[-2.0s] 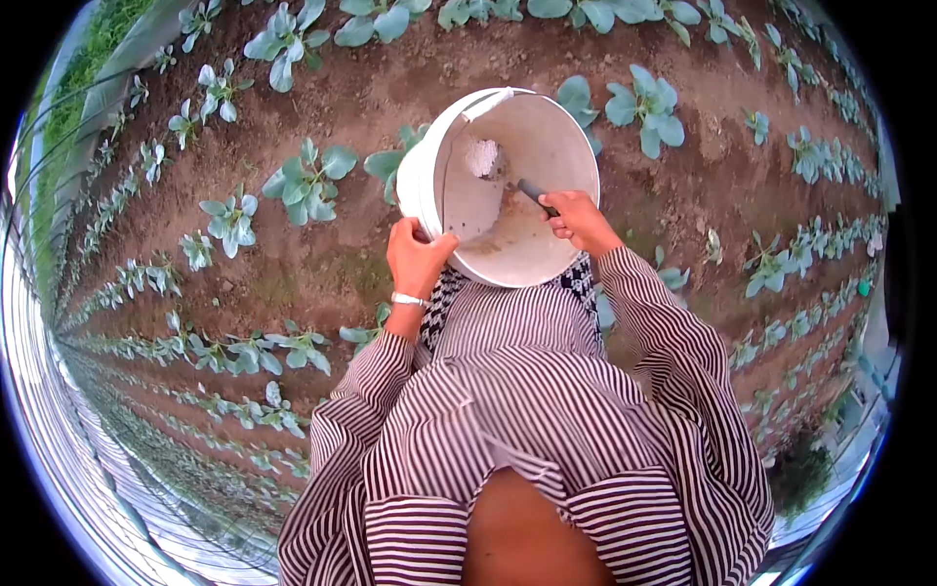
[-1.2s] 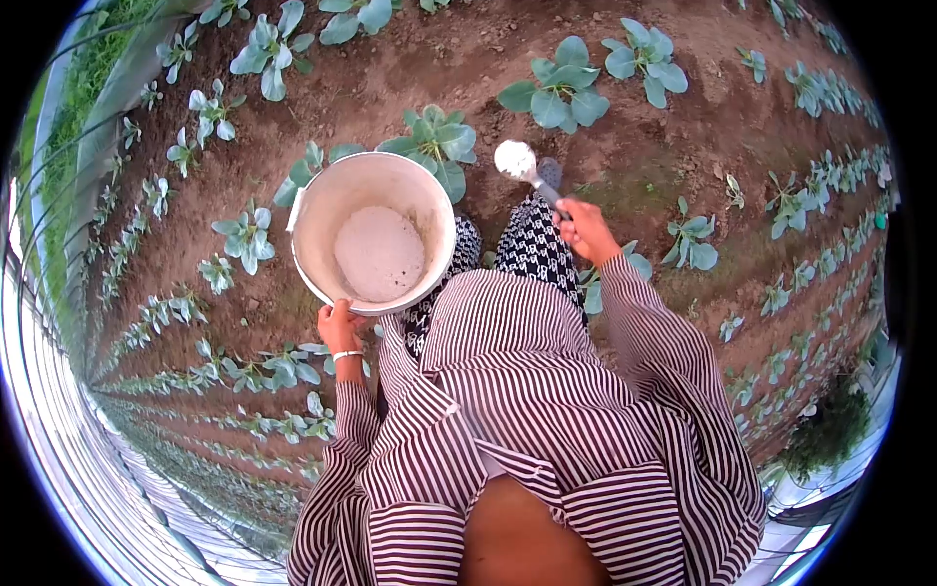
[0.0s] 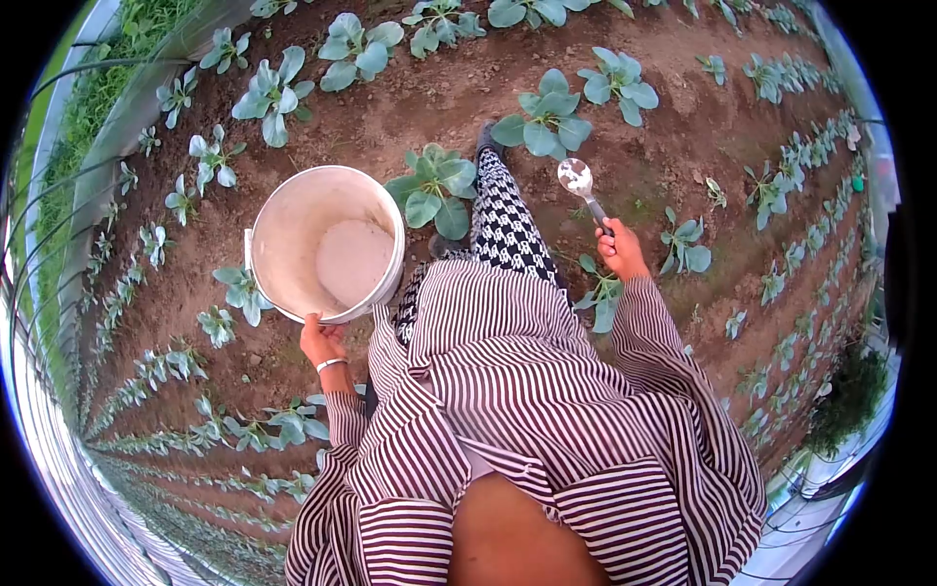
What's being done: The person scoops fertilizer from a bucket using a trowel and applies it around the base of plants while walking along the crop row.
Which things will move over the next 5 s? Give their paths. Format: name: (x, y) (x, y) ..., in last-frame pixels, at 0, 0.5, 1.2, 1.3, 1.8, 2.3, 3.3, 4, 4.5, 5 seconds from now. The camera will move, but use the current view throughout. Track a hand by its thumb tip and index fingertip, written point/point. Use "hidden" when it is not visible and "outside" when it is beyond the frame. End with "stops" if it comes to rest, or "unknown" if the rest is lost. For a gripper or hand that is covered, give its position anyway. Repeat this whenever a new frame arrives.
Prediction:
white plastic bucket: (326, 243) (376, 257) (338, 281) (336, 277) (396, 217) (457, 214) (269, 323) (250, 352) (230, 334) (234, 311)
metal trowel with gray handle: (589, 198) (599, 247) (577, 159) (583, 173) (553, 200) (450, 198) (336, 318) (390, 268) (378, 274) (366, 282)
left hand: (317, 314)/(322, 311) (339, 321)/(334, 325) (321, 340)/(323, 344) (317, 333)/(318, 337) (350, 274)/(343, 274) (393, 280)/(373, 268) (244, 368)/(243, 369) (240, 402)/(244, 403) (221, 381)/(224, 381) (216, 358)/(220, 358)
right hand: (607, 220)/(606, 224) (614, 264)/(612, 267) (598, 179)/(592, 182) (606, 195)/(599, 198) (595, 230)/(584, 228) (463, 203)/(468, 210) (366, 339)/(367, 343) (398, 282)/(408, 284) (392, 298)/(397, 302) (385, 313)/(388, 312)

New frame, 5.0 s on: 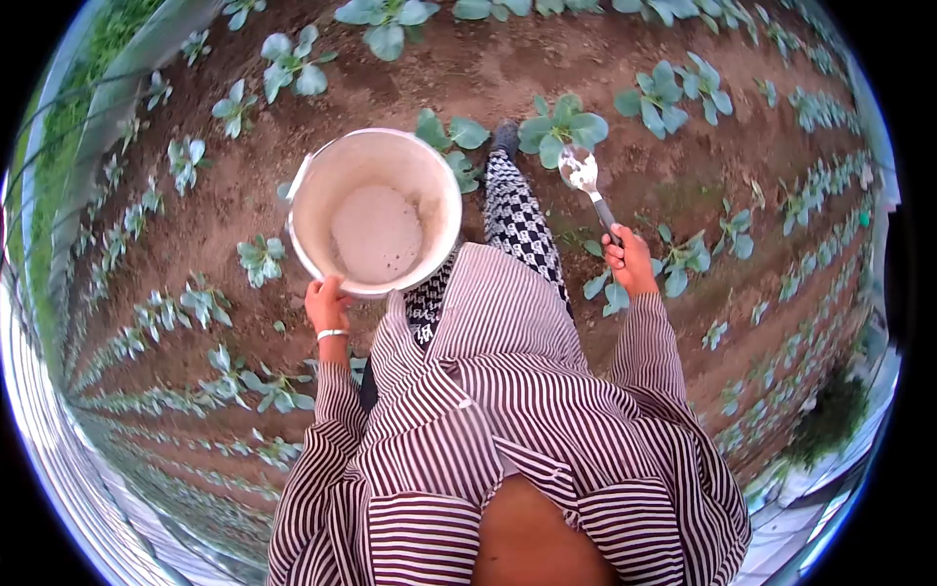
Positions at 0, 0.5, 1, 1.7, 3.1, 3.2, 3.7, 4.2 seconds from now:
white plastic bucket: (375, 212) (425, 221) (390, 247) (273, 302) (218, 314) (218, 314) (232, 317) (220, 316)
metal trowel with gray handle: (593, 193) (448, 200) (408, 226) (330, 315) (378, 284) (385, 290) (410, 345) (399, 306)
left hand: (333, 277)/(334, 278) (412, 274)/(382, 272) (362, 301)/(346, 302) (252, 348)/(250, 348) (213, 359)/(219, 358) stops
right hand: (616, 226)/(612, 227) (467, 204)/(466, 208) (438, 230)/(440, 234) (362, 338)/(364, 340) (393, 312)/(397, 313) (399, 315)/(402, 316) (420, 369)/(421, 368) (411, 324)/(411, 323)

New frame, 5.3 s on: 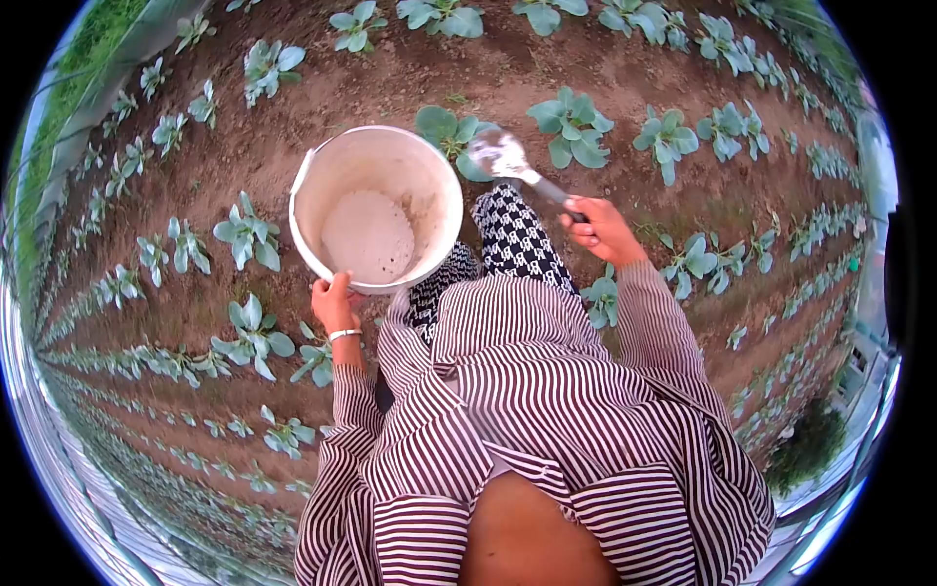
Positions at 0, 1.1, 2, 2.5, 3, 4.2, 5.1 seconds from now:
white plastic bucket: (375, 209) (315, 218) (236, 276) (211, 268) (208, 245) (199, 255) (162, 299)
metal trowel with gray handle: (527, 174) (336, 206) (389, 221) (385, 229) (343, 215) (222, 246) (243, 256)
left hand: (343, 273)/(339, 275) (278, 262)/(267, 258) (209, 324)/(212, 326) (197, 315)/(202, 316) (184, 287)/(186, 289) (176, 289)/(172, 285) (147, 334)/(149, 335)
right hand: (572, 203)/(571, 208) (362, 212)/(366, 219) (396, 226)/(399, 231) (395, 252)/(401, 256) (358, 244)/(362, 247) (236, 257)/(239, 261) (250, 271)/(255, 275)

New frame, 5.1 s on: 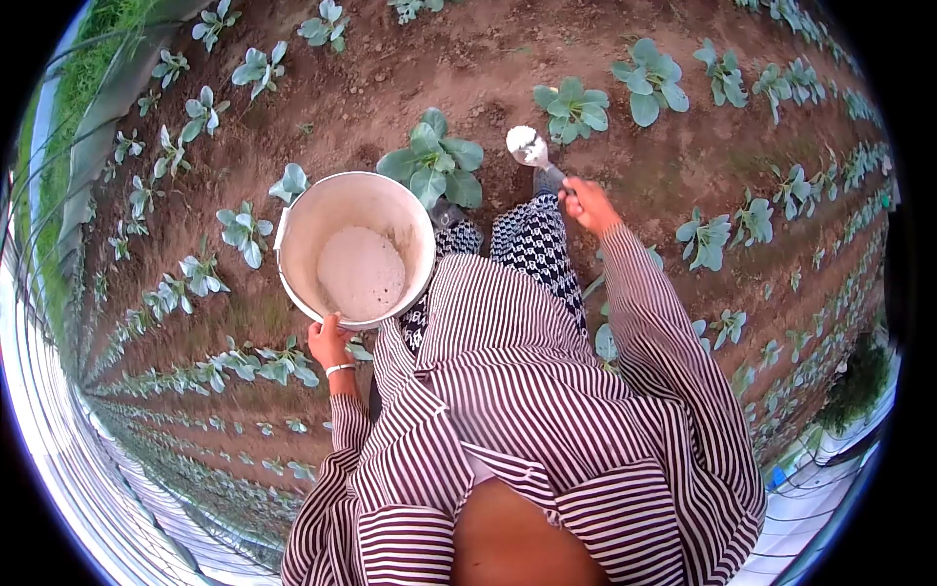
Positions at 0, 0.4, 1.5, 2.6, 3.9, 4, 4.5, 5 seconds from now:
white plastic bucket: (356, 251) (333, 267) (359, 198) (259, 273) (225, 303) (228, 300) (230, 286) (208, 282)
metal trowel with gray handle: (543, 161) (570, 167) (424, 167) (282, 269) (370, 243) (379, 247) (358, 239) (361, 232)
left hand: (331, 315)/(330, 317) (324, 329)/(331, 329) (326, 264)/(319, 270) (242, 305)/(235, 305) (217, 348)/(220, 348) (216, 343)/(220, 343) (213, 333)/(215, 334) (200, 331)/(202, 330)
right hand: (565, 179)/(566, 185) (586, 184)/(588, 188) (477, 176)/(476, 184) (309, 287)/(312, 289) (378, 259)/(384, 261) (388, 261)/(395, 263) (371, 255)/(374, 256) (374, 253)/(375, 254)

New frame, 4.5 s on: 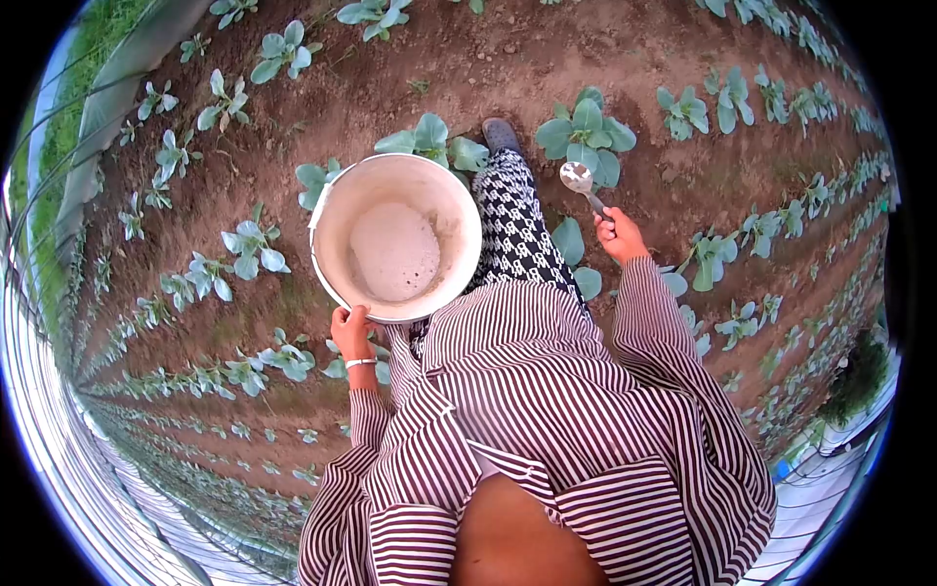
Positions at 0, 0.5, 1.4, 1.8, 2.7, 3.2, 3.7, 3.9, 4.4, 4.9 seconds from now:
white plastic bucket: (395, 237) (356, 231) (359, 254) (376, 223) (265, 279) (237, 302) (232, 321) (225, 316) (220, 296) (219, 279)
metal trowel with gray handle: (587, 192) (610, 183) (473, 152) (398, 211) (268, 299) (323, 275) (375, 232) (362, 250) (355, 259) (281, 266)
left hand: (359, 306)/(357, 309) (331, 305)/(331, 304) (334, 316)/(330, 319) (344, 299)/(327, 294) (236, 317)/(233, 319) (224, 350)/(226, 350) (224, 369)/(228, 368) (220, 363)/(226, 360) (209, 338)/(213, 339) (206, 321)/(206, 320)
right hand: (607, 209)/(605, 211) (629, 204)/(624, 206) (526, 168)/(527, 173) (405, 210)/(411, 215) (297, 322)/(297, 322) (344, 300)/(347, 303) (375, 240)/(382, 243) (370, 264)/(376, 267) (365, 283)/(371, 285) (300, 298)/(304, 289)

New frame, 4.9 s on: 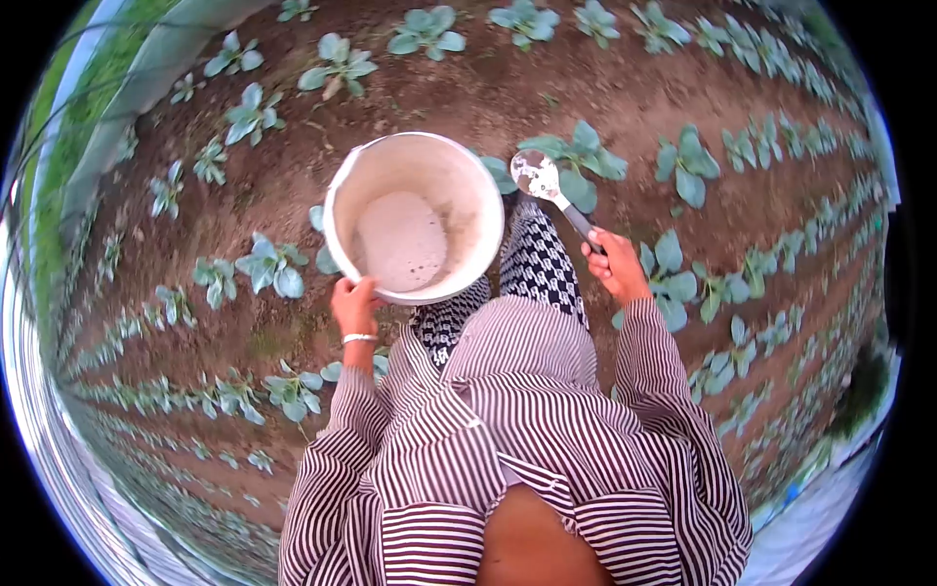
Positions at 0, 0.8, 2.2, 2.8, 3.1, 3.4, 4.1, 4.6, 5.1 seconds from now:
white plastic bucket: (414, 218) (435, 262) (266, 333) (253, 307) (255, 281) (254, 266) (285, 298) (222, 314) (202, 320)
metal trowel with gray handle: (559, 201) (440, 237) (429, 250) (423, 249) (433, 264) (359, 262) (321, 270) (253, 308) (234, 336)
left hand: (370, 278)/(365, 279) (395, 316)/(374, 310) (251, 382)/(257, 381) (236, 356)/(238, 358) (231, 330)/(234, 332) (231, 317)/(232, 317) (257, 339)/(246, 330) (208, 340)/(202, 335) (184, 350)/(183, 352)
right hand: (595, 234)/(585, 231) (464, 244)/(465, 250) (442, 264)/(445, 269) (437, 276)/(441, 280) (451, 288)/(452, 292) (386, 294)/(385, 286) (330, 276)/(334, 281) (266, 327)/(270, 330) (249, 360)/(251, 362)

